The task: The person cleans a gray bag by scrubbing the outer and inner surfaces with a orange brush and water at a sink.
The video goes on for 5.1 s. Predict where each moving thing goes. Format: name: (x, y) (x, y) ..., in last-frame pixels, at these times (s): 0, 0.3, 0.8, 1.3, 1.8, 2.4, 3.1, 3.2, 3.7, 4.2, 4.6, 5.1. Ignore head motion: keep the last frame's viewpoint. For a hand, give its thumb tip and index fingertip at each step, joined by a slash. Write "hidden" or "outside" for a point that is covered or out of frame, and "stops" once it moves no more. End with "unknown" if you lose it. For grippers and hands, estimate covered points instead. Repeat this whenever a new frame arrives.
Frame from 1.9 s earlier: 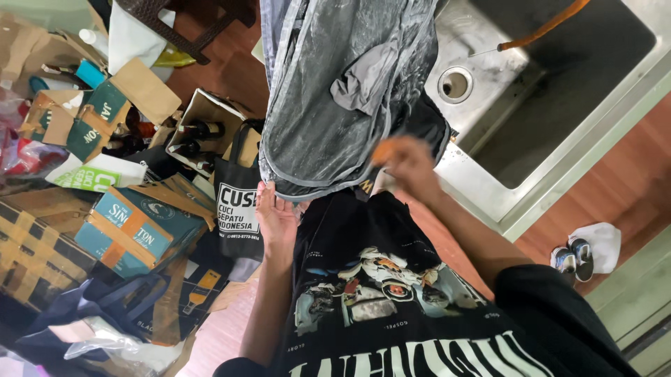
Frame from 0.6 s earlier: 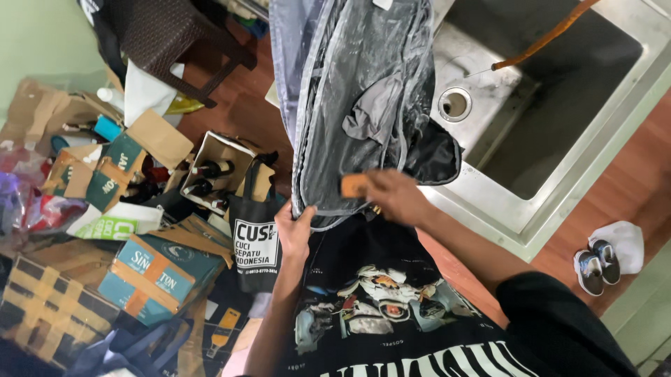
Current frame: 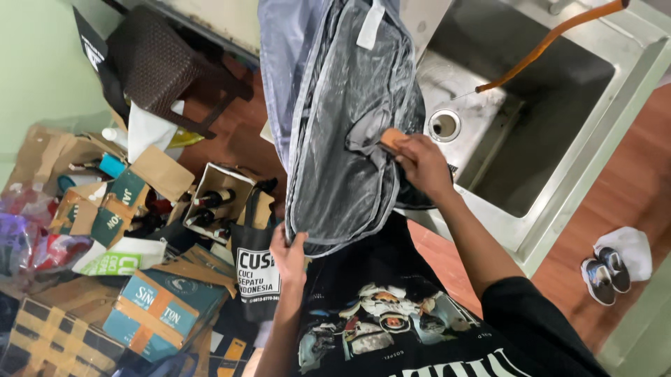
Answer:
gray bag: (341, 120) (345, 107) (339, 94) (358, 75) (334, 77) (332, 81) (339, 85) (336, 90) (338, 92) (337, 97) (336, 94) (342, 91)
orange scrub brush: (395, 140) (436, 140) (442, 142) (449, 127) (408, 67) (402, 34) (457, 79) (422, 92) (396, 125) (397, 75) (373, 92) (406, 112)
left hand: (306, 235)/(294, 221) (317, 204)/(304, 190) (399, 123)/(374, 102) (385, 85)/(386, 71) (302, 92)/(294, 82) (300, 89)/(289, 93) (316, 99)/(310, 94) (311, 105)/(303, 95) (310, 106)/(301, 101) (311, 107)/(304, 103) (310, 103)/(300, 103) (371, 80)/(356, 70)
right hand: (395, 158)/(394, 145) (430, 158)/(444, 129) (427, 144)/(433, 147) (431, 136)/(435, 125) (385, 71)/(397, 63) (386, 36)/(410, 40) (437, 77)/(451, 70) (414, 104)/(430, 95) (388, 144)/(390, 127) (388, 96)/(395, 84) (372, 105)/(377, 93) (391, 129)/(399, 106)

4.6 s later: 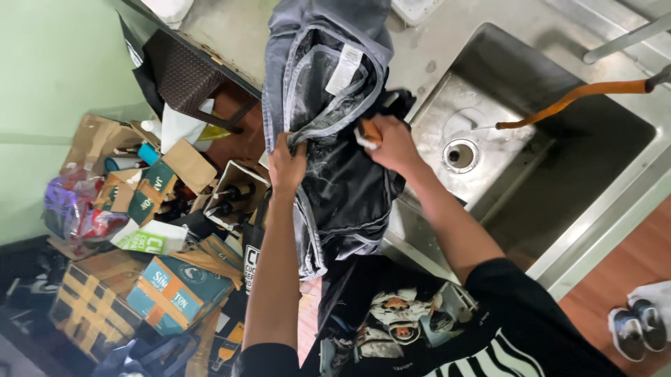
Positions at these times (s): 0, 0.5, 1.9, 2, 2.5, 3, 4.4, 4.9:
orange scrub brush: (368, 133) (403, 154) (411, 140) (406, 136) (382, 105) (358, 68) (374, 137) (372, 118)
left hand: (303, 140)/(295, 137) (356, 132)/(342, 121) (318, 149)/(309, 138) (312, 147)/(301, 149) (341, 172)/(317, 130) (356, 195)/(345, 132) (356, 197)/(347, 130) (353, 196)/(346, 125)
right hand: (366, 146)/(373, 134) (385, 170)/(398, 146) (392, 145)/(410, 137) (395, 144)/(410, 141) (368, 120)/(384, 104) (352, 90)/(357, 52) (383, 155)/(380, 126) (374, 113)/(370, 115)

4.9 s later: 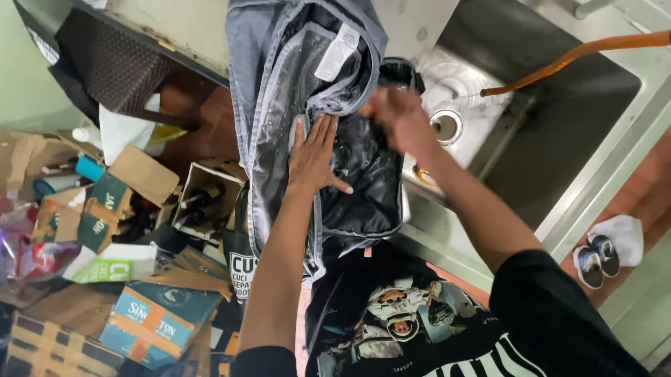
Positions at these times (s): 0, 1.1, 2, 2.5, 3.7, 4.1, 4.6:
gray bag: (312, 120) (309, 113) (314, 134) (320, 135) (324, 133) (318, 137) (318, 142)
orange scrub brush: (371, 106) hidden (340, 149) (330, 205) (439, 162) (426, 99) (389, 179)
left hand: (354, 193)/(336, 116) (353, 194)/(335, 118) (308, 151)/(329, 123) (318, 140)/(336, 127) (353, 180)/(353, 157) (376, 238)/(378, 220) (350, 241)/(352, 216)
right hand: (375, 100)/(368, 102) (348, 89)/(370, 66) (343, 161)/(335, 156) (325, 223)/(323, 208) (439, 173)/(444, 149) (403, 103)/(431, 83) (390, 193)/(390, 177)

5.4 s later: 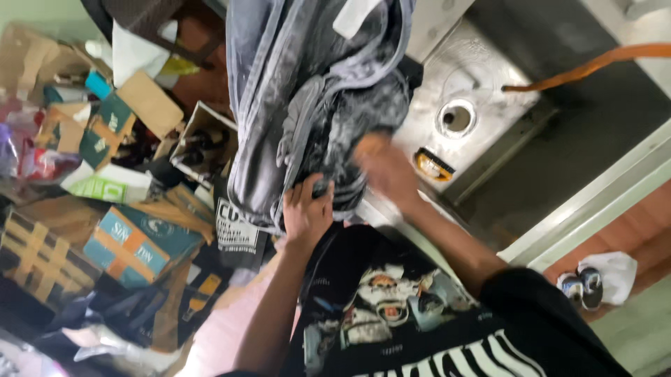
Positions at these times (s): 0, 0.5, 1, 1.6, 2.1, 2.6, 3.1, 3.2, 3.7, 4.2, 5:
orange scrub brush: (370, 147) (353, 165) (418, 123) (360, 138) (362, 121) (369, 98) (330, 115) (345, 99) (346, 108) (328, 160) (379, 167)
left hand: (334, 188)/(335, 192) (328, 188)/(329, 187) (249, 189)/(249, 192) (348, 181)/(351, 152) (350, 181)/(351, 150) (355, 183)/(354, 151) (360, 199)/(363, 169) (361, 200)/(364, 169) (359, 204)/(365, 167) (357, 208)/(358, 179) (363, 207)/(357, 172)
right hand: (357, 161)/(352, 158) (364, 164)/(356, 158) (402, 128)/(419, 113) (349, 164)/(362, 151) (364, 121)/(349, 107) (362, 116)/(366, 116) (310, 136)/(322, 135) (328, 93)/(351, 98) (311, 168)/(296, 156) (324, 178)/(334, 173) (369, 191)/(385, 161)

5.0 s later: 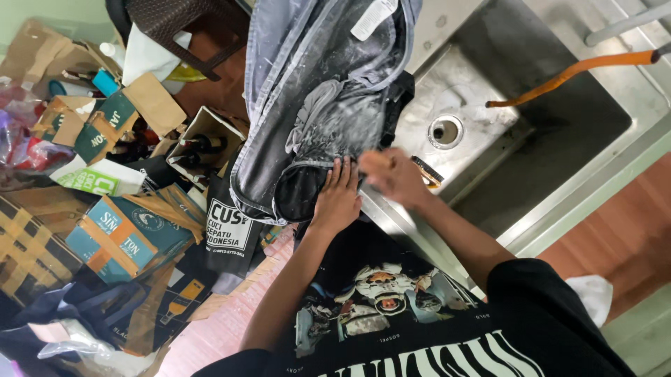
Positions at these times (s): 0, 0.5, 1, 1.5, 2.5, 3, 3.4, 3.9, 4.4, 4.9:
gray bag: (323, 105) (321, 105) (323, 114) (321, 112) (322, 112) (327, 118) stops
orange scrub brush: (375, 161) (396, 137) (356, 166) (331, 182) (344, 118) (314, 199) (357, 186) (369, 208) (389, 171) (367, 187)
left hand: (360, 198)/(355, 165) (306, 205)/(281, 194) (349, 208)/(311, 171) (299, 197)/(289, 191) (286, 188)/(290, 197) (293, 192)/(292, 187) (315, 194)/(286, 172) (366, 214)/(347, 163) (365, 220)/(348, 162) (361, 219)/(346, 162)
right hand: (366, 182)/(381, 157) (384, 157)/(394, 132) (367, 148)/(377, 144) (331, 197)/(318, 191) (346, 131)/(341, 115) (314, 205)/(303, 199) (358, 198)/(346, 197) (374, 222)/(365, 210) (384, 188)/(375, 174) (372, 197)/(369, 182)

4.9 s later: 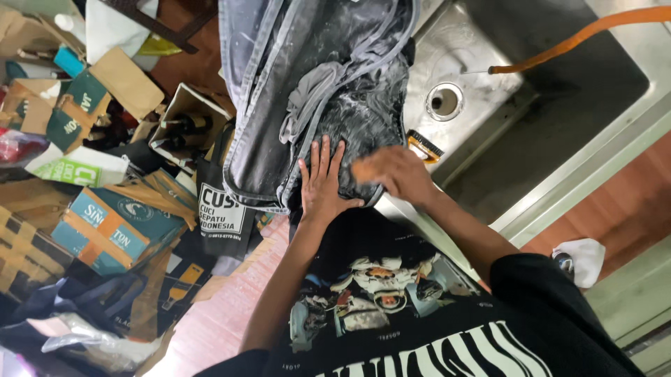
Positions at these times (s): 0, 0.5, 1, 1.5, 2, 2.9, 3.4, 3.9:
gray bag: (315, 94) (317, 93) (317, 86) (324, 79) (321, 97) (318, 69) (339, 134) (571, 224)
orange scrub brush: (366, 169) (372, 143) (409, 108) (455, 97) (289, 52) (381, 69) (459, 20) hidden
left hand: (360, 201)/(342, 141) (360, 204)/(340, 141) (361, 202)/(339, 148) (301, 173)/(300, 155) (305, 177)/(271, 151) (288, 104)/(265, 73) (304, 175)/(277, 147) outside
right hand: (372, 179)/(368, 162) (380, 157)/(361, 134) (405, 122)/(421, 89) (421, 114)/(466, 91) (285, 86)/(274, 36) (355, 81)/(390, 62) (422, 38)/outside (609, 81)/(615, 88)

